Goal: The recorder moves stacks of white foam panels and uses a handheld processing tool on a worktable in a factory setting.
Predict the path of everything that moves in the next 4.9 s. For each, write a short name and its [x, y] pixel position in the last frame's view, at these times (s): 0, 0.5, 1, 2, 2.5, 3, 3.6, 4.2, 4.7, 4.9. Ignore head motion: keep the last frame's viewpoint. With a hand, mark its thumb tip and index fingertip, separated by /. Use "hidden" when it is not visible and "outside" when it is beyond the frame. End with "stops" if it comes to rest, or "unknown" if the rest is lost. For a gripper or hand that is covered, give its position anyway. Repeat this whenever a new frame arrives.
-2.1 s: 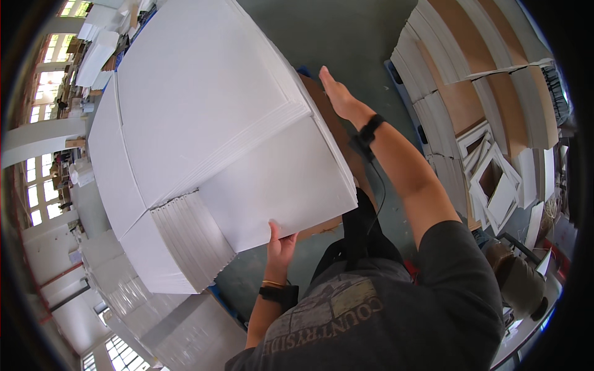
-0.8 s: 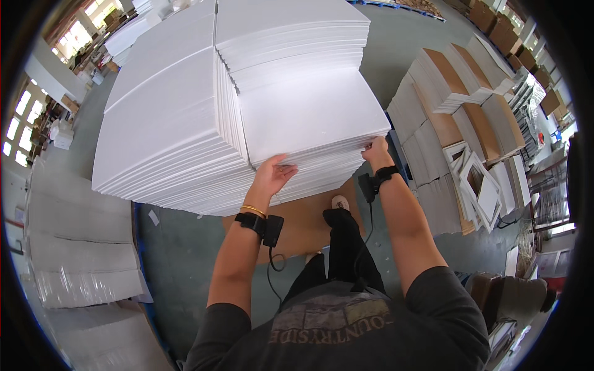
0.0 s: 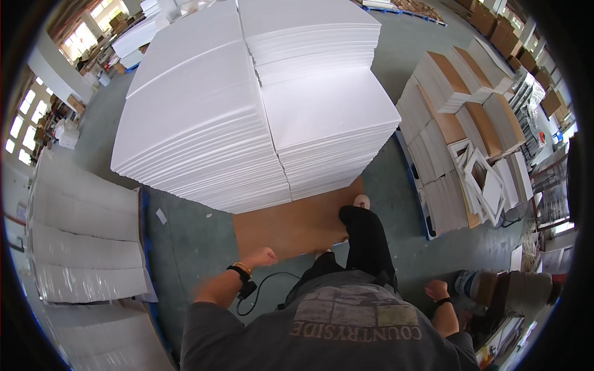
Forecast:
left hand: [277, 260]/[275, 261] [312, 246]/[312, 247] [241, 273]/[242, 273] [152, 165]/[167, 165] [165, 158]/[173, 153] [159, 155]/[170, 153] [142, 161]/[154, 155] [136, 150]/[148, 146] [155, 185]/[153, 183] [213, 218]/[209, 225]
right hand: [425, 292]/[425, 290] [400, 272]/[398, 271] [390, 286]/[387, 286] [328, 309]/[326, 308] [312, 291]/[311, 290] [314, 302]/[311, 302] [321, 313]/[317, 313] [316, 317]/[313, 317] [318, 323]/[315, 322] [319, 343]/[316, 342]

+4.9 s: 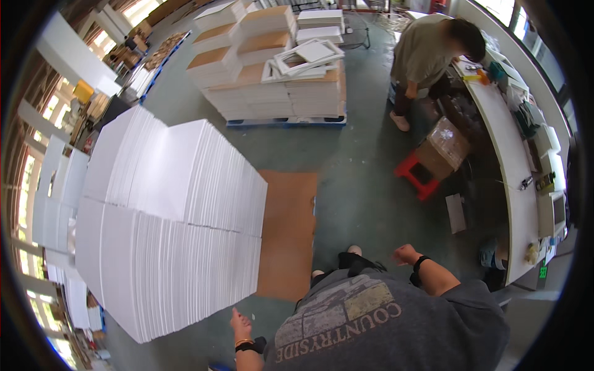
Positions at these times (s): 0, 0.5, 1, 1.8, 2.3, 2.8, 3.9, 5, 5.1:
red stool with taped cardboard box seat: [436, 155] [436, 155] [436, 155] [436, 155] [436, 155] [433, 153] [435, 174] [429, 160] [430, 156]
left hand: [232, 308]/[237, 315] [458, 258]/[456, 252] [551, 210]/[550, 227] [534, 128]/[534, 144] [457, 163]/[452, 163] [459, 161]/[453, 147] [456, 194]/[460, 183] [446, 156]/[435, 153] [446, 155]/[435, 152]
right hand: [395, 252]/[394, 255] [425, 273]/[422, 275] [387, 325]/[385, 323] [408, 287]/[405, 286] [459, 279]/[457, 279] [508, 204]/[512, 200] [506, 205]/[510, 200] stops

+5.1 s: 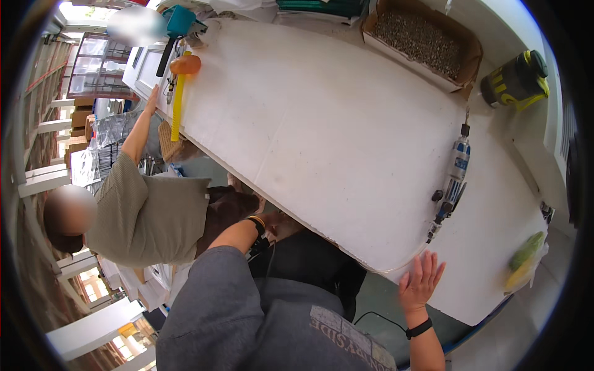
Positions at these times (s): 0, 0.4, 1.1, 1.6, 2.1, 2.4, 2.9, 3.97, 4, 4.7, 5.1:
red stool with taped cardboard box seat: [283, 228] [271, 214] [292, 229] stops
left hand: [290, 221]/[282, 221] [279, 217]/[272, 213] [282, 234]/[287, 227] [316, 194]/[330, 179] [318, 188]/[333, 174] [323, 188]/[339, 176] [323, 182]/[340, 170] [259, 327]/[263, 320] [258, 325]/[262, 318] [253, 308]/[259, 307] [239, 283]/[244, 282]
right hand: [411, 274]/[418, 258] [406, 273]/[420, 257] [418, 268]/[428, 255] [408, 269]/[417, 260] [408, 260]/[418, 251] [410, 260]/[421, 251] [416, 253]/[424, 243] [324, 305]/[326, 301] [321, 302]/[323, 297] [270, 272]/[274, 272] [281, 231]/[285, 230]

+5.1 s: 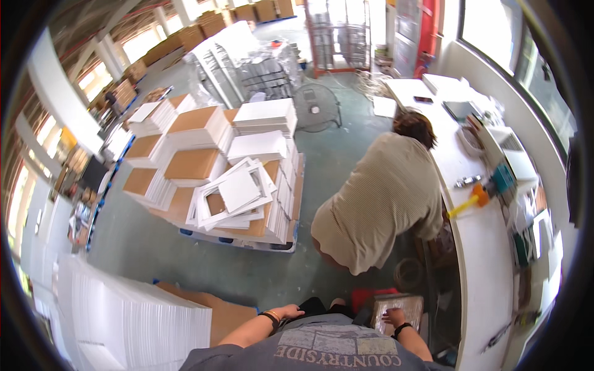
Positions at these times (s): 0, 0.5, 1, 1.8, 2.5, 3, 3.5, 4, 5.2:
teal glue applicator with black handle: [501, 180] [501, 180] [501, 180] [501, 180] [501, 180] [504, 178] [503, 179] [505, 179] [489, 143]
left hand: [304, 313]/[298, 313] [297, 282]/[296, 286] [288, 266]/[288, 268] [302, 256]/[303, 259] [311, 257]/[310, 260] [325, 251]/[325, 254] [328, 250]/[327, 253] [340, 246]/[339, 249] [315, 243]/[315, 246]
right hand: [387, 310]/[384, 311] [372, 295]/[374, 293] [364, 285]/[364, 285] [378, 302]/[374, 303] [461, 242]/[458, 241] [487, 188]/[482, 192] [486, 184]/[483, 188] [491, 186]/[488, 193] [481, 168]/[478, 171]

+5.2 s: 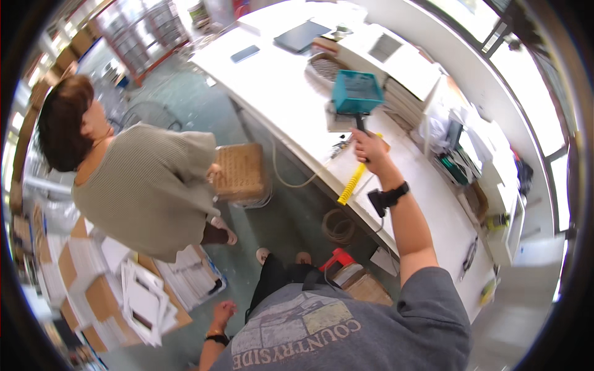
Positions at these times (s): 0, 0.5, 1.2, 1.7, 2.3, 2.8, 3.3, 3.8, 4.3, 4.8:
teal glue applicator with black handle: [356, 96] [305, 91] [268, 81] [231, 68] [203, 56] [197, 49] [216, 35] [220, 27] [208, 32] [214, 35]
left hand: [230, 303]/[233, 303] [208, 291]/[210, 289] [178, 262]/[181, 262] [149, 182]/[155, 181] [133, 140]/[137, 138] [126, 130]/[129, 128] [134, 87]/[137, 88] [172, 67]/[175, 68] [199, 52]/[201, 57] [200, 55]/[199, 64]
right hand: [355, 130]/[353, 136] [299, 125]/[306, 134] [270, 106]/[275, 113] [233, 91]/[237, 97] [202, 73]/[202, 80] [196, 68]/[196, 72] [211, 54]/[212, 59] [212, 48]/[212, 53] [197, 54]/[196, 60] [200, 58]/[199, 62]

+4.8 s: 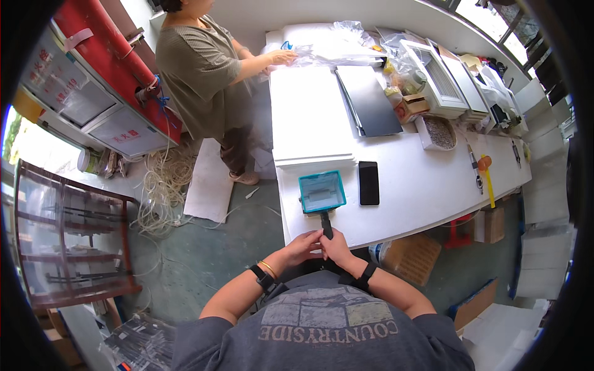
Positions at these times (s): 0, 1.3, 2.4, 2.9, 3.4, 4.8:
teal glue applicator with black handle: [322, 193] [306, 201] stops
left hand: [321, 233]/[328, 240] [299, 225]/[298, 239] stops
right hand: [319, 235]/[319, 238] [346, 151]/[355, 147] [315, 222]/[314, 224] [313, 221]/[313, 227] [316, 221]/[317, 225] [320, 218]/[319, 224]

